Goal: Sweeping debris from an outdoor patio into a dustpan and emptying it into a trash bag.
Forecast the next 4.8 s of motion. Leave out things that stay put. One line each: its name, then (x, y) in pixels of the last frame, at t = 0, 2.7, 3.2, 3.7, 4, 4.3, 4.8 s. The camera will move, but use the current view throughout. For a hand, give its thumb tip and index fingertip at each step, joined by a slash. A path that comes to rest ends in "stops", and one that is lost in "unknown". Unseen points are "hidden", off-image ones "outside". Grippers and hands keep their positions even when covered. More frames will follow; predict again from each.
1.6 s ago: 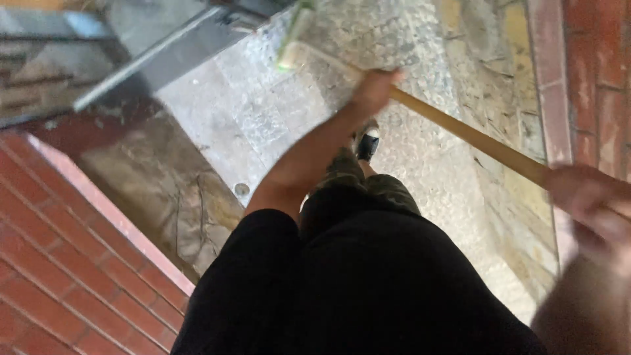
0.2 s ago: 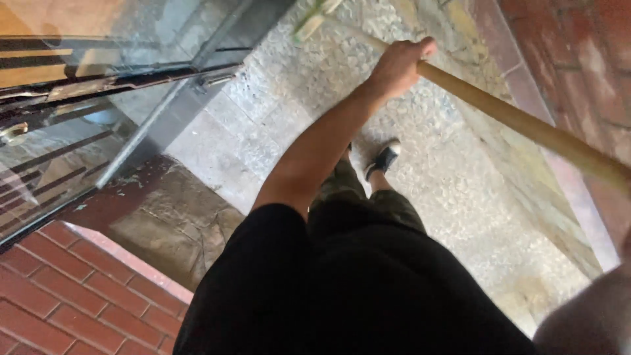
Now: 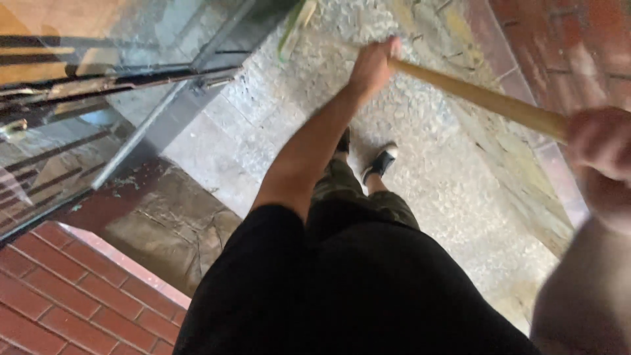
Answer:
wooden-handled broom with green bristles: (404, 67) (429, 70) outside (423, 93) (421, 110) (497, 205) (476, 232)
left hand: (391, 61)/(401, 52) (430, 48)/(423, 58) (437, 30)/(442, 28) (435, 75)/(431, 81) (419, 101)/(422, 106) (475, 179)/(482, 183) (449, 190)/(458, 192)
right hand: (614, 169)/(608, 163) (561, 142)/(597, 170) unknown

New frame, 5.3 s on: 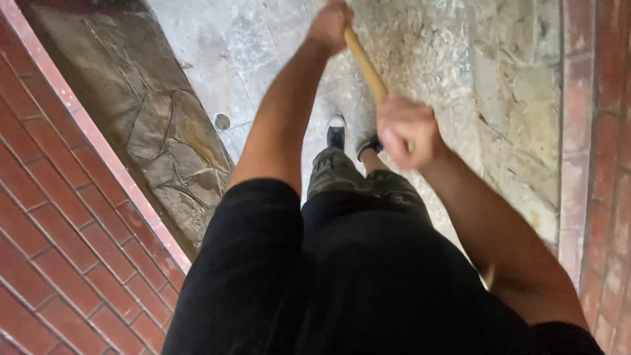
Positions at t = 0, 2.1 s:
wooden-handled broom with green bristles: (355, 45) (167, 71)
left hand: (359, 37)/(350, 36) (217, 63)/(218, 68)
right hand: (395, 125)/(401, 152) (165, 125)/(186, 140)

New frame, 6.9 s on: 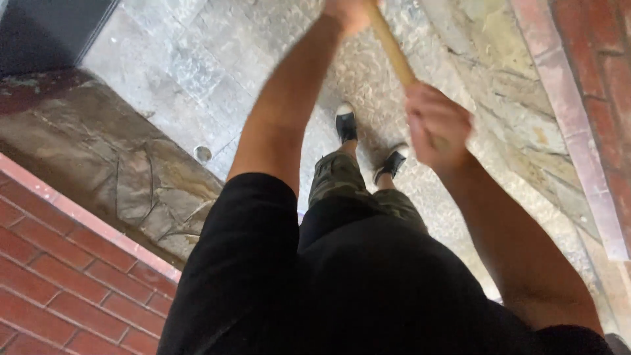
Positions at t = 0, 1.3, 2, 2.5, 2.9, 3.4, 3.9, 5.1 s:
wooden-handled broom with green bristles: (379, 25) (482, 181) (494, 222) (422, 121) (464, 210) (424, 211) (501, 242) (522, 275)
left hand: (387, 28)/(390, 30) (466, 166)/(467, 168) (474, 196)/(473, 201) (414, 117)/(414, 119) (451, 177)/(453, 183) (416, 171)/(419, 177) (482, 195)/(485, 204) (493, 225)/(491, 230)
right hand: (406, 123)/(410, 132) outside outside (459, 248)/(461, 260) outside (509, 347)/(520, 351) (564, 350)/(557, 344) outside

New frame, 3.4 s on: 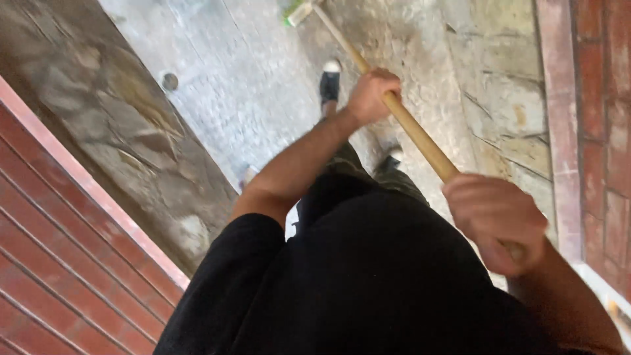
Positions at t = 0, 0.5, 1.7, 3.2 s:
wooden-handled broom with green bristles: (396, 106) (473, 177) (484, 237) outside
left hand: (396, 97)/(398, 103) (460, 143)/(461, 152) (462, 199)/(459, 200) outside
right hand: (471, 224)/(480, 246) (523, 293)/(515, 294) outside outside

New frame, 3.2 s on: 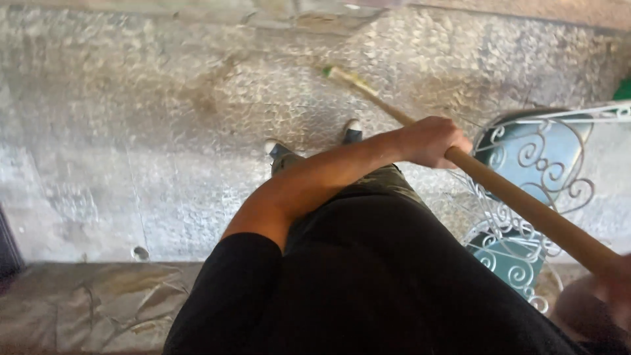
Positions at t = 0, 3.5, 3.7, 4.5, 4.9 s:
wooden-handled broom with green bristles: (462, 160) (449, 160) (391, 140) (264, 152) (218, 156)
left hand: (455, 166)/(460, 159) (439, 153)/(433, 158) (398, 126)/(394, 130) (297, 120)/(295, 134) (228, 115)/(236, 128)
right hand: (596, 341)/(568, 307) (530, 273)/(524, 264) (427, 216)/(422, 240) (277, 315)/(314, 322) (291, 291)/(305, 288)

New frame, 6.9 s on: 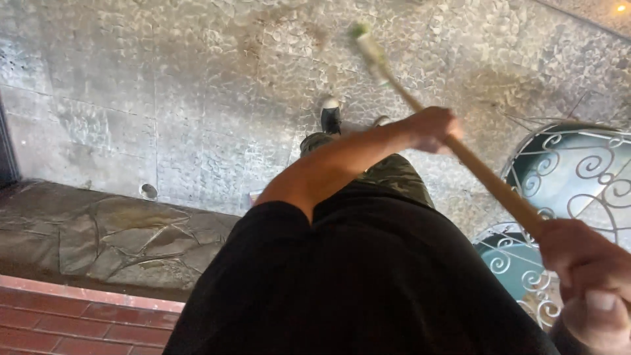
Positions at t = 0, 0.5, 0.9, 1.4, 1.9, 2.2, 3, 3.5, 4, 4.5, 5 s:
wooden-handled broom with green bristles: (459, 151) (358, 105) (330, 119) (348, 146) (325, 148) (378, 196) (319, 146) (281, 138) (373, 120) (376, 77) (447, 129)
purple long-handled dustpan: (254, 197) (254, 197) (254, 197) (254, 197) (254, 197) (254, 197) (254, 197) (254, 197) (264, 210) (267, 188) (262, 157)
left hand: (448, 147)/(443, 149) (374, 82)/(374, 89) (350, 89)/(353, 89) (354, 104)/(359, 109) (318, 102)/(315, 114) (377, 137)/(378, 151) (301, 227)/(285, 225) (268, 284)/(267, 298) (250, 294)/(251, 296) (260, 291)/(260, 293) (240, 262)/(240, 261)
right hand: (576, 288)/(559, 289) (400, 225)/(419, 237) (384, 291)/(414, 267) (427, 250)/(446, 250) (404, 211)/(414, 220) (517, 333)/(515, 303) (316, 143)/(318, 133) (262, 158)/(255, 140) (345, 136)/(337, 120) (354, 90)/(342, 77) (416, 131)/(410, 114)

